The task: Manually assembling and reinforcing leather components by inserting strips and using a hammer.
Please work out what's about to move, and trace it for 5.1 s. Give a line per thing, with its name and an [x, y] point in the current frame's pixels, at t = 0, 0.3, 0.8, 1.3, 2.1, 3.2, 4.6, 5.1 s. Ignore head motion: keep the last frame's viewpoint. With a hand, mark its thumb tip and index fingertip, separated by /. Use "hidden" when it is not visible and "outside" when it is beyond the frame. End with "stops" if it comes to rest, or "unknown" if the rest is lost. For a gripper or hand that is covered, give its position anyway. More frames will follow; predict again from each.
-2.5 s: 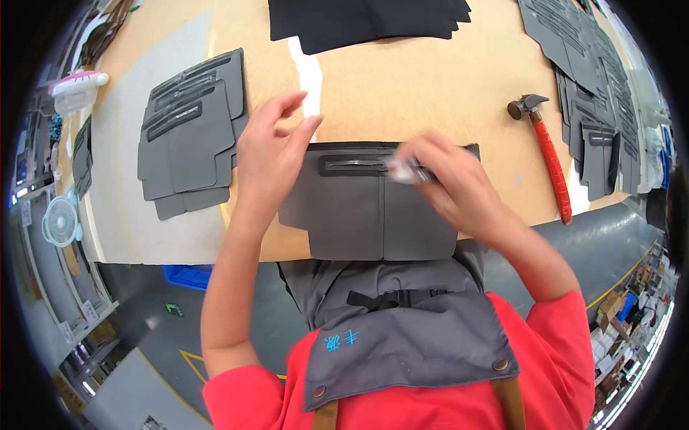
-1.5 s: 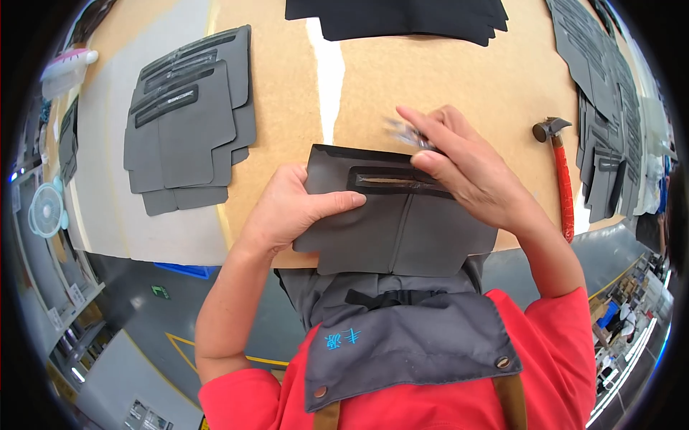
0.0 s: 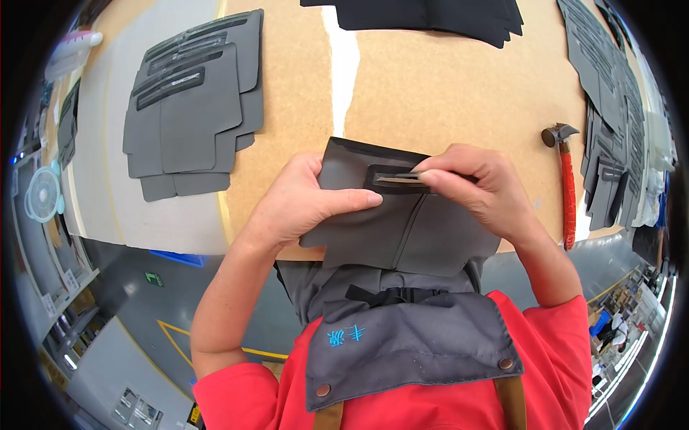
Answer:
metal thread snips: [407, 177] [405, 195] [405, 197] [403, 199] [400, 202] [497, 91] stops
left hand: [378, 200]/[374, 179] [371, 191]/[374, 182] [372, 195]/[374, 182] [375, 205]/[373, 191] [377, 209]/[373, 195] [368, 187]/[353, 175] [347, 168]/[340, 169] [349, 164]/[341, 161]
right hand: [430, 179]/[424, 175] [427, 203]/[412, 201] [423, 199]/[412, 205] [418, 203]/[407, 207] [415, 204]/[408, 210] [379, 170]/[379, 169] [400, 203]/[398, 191] [426, 193]/[426, 177]

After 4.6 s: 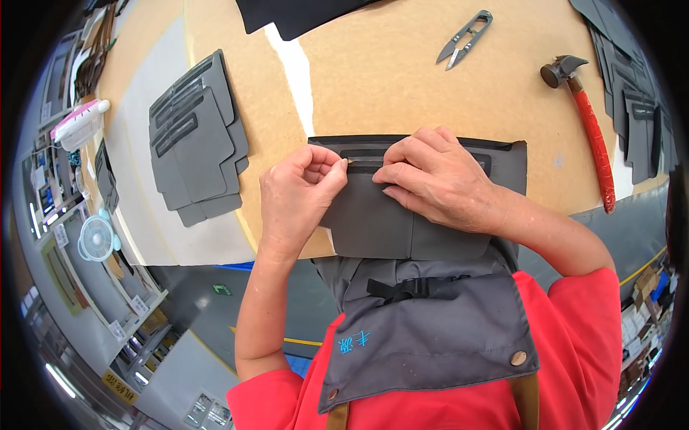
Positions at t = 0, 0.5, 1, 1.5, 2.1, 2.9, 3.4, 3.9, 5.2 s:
grey leather panel with slot: [403, 211] [408, 200] [417, 188] [416, 184] [412, 175] [416, 181] [421, 183] [420, 180] [414, 178]
metal thread snips: [465, 40] [465, 40] [473, 16] outside stops
left hand: [340, 165]/[334, 167] [340, 160]/[334, 159] [334, 154]/[328, 151] [442, 135]/[436, 108] [431, 133]/[429, 130] [403, 179]/[403, 173] [407, 179]/[406, 173] [402, 175]/[403, 171] [399, 172]/[400, 168]
right hand: [398, 188]/[388, 178] [419, 173]/[410, 158] [476, 55]/[471, 36] [480, 134]/[482, 108] [453, 137]/[457, 124] [453, 116]/[461, 114] [457, 113]/[468, 105] [451, 102]/[465, 94] [457, 111]/[458, 102]

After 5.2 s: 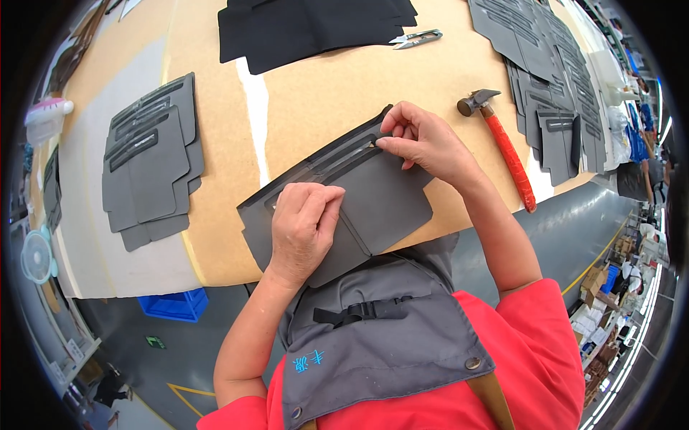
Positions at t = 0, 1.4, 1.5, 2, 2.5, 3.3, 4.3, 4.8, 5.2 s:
grey leather panel with slot: [349, 202] [324, 204] [324, 208] [339, 219] [337, 219] stops
left hand: [335, 198]/[337, 193] [287, 194]/[287, 176] [283, 194]/[277, 174] [280, 189]/[276, 188] [278, 189]/[275, 187] [282, 185]/[272, 188] [272, 204]/[278, 183] [273, 209]/[280, 186] [270, 212]/[279, 187]
right hand: [385, 144]/[386, 137] [320, 168]/[323, 153] [317, 191]/[320, 174] [315, 190]/[311, 180] [331, 197]/[302, 184] [327, 200]/[297, 181] stops

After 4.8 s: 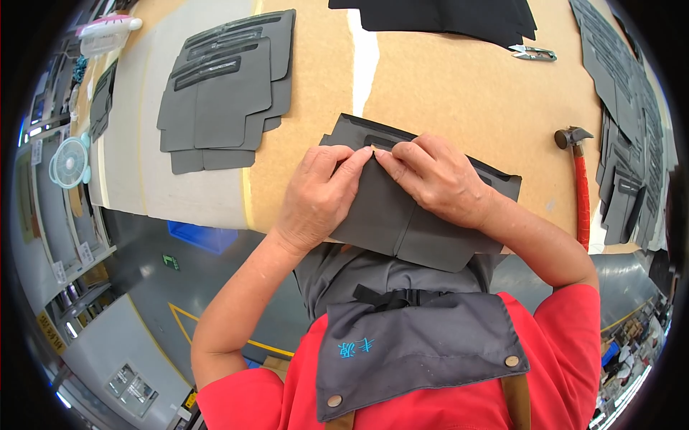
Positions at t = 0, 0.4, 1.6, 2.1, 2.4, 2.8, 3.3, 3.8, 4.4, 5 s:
grey leather panel with slot: [409, 204] [409, 203] [403, 194] [404, 191] [402, 191] [399, 187] [403, 193] [401, 193] [404, 197] [410, 200]
left hand: [351, 171]/[367, 150] [346, 172]/[365, 151] [350, 172]/[365, 141] [353, 172]/[368, 141] [355, 178]/[372, 145] [348, 174]/[375, 145] [361, 186]/[383, 154] [372, 191]/[397, 159] [383, 200]/[405, 168] [391, 203]/[415, 172]
right hand: [408, 179]/[382, 150] [406, 178]/[380, 150] [409, 169]/[389, 150] [414, 169]/[403, 154] [421, 173]/[400, 155] [427, 171]/[395, 152] [426, 175]/[403, 155] [432, 182]/[418, 163] [441, 193]/[424, 173] [451, 195]/[437, 176]

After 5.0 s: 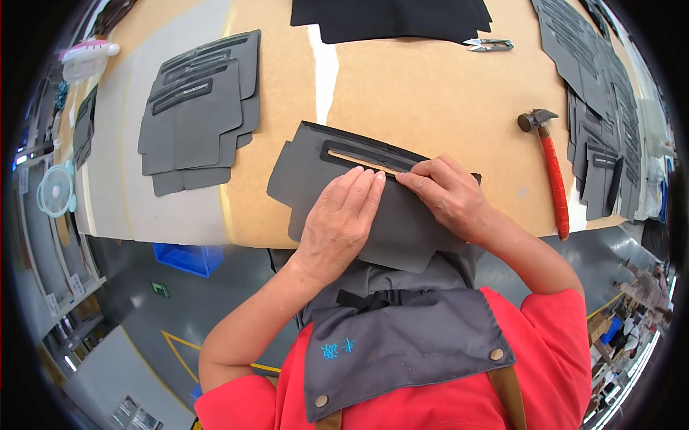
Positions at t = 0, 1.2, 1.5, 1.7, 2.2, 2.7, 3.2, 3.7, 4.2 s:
grey leather panel with slot: [381, 202] [363, 193] [363, 191] [362, 193] [362, 197] [360, 193] [365, 169] [381, 168] [387, 153]
left hand: [363, 207]/[383, 174] [384, 221]/[404, 189] [387, 225]/[411, 194] [389, 227]/[415, 197] [395, 234]/[421, 204] [397, 237]/[420, 206] [374, 219]/[399, 194] [377, 153]/[381, 128] [365, 163]/[363, 132]
right hand: [421, 193]/[405, 175] [433, 207]/[421, 194] [435, 208]/[428, 197] [443, 210]/[434, 194] [450, 222]/[438, 202] [453, 225]/[438, 206] [419, 169]/[413, 150] [421, 208]/[419, 185] [437, 148]/[434, 129]

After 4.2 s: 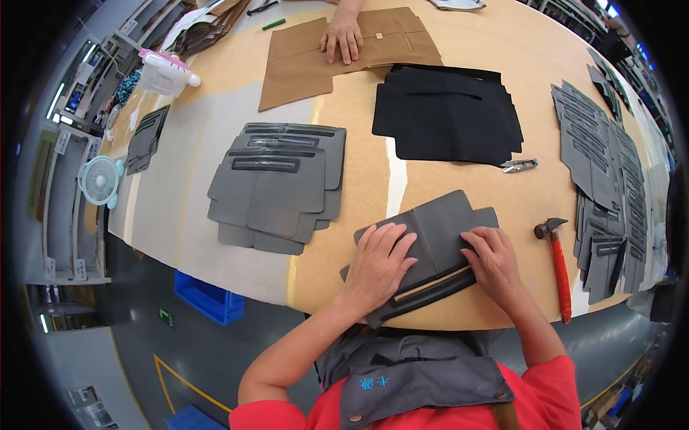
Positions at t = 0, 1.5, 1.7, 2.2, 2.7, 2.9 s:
right hand: [468, 252]/[467, 237] [378, 124]/[363, 107] [362, 95]/[352, 76] [365, 92]/[359, 73] [352, 76]/[349, 71] [351, 112]/[341, 109]

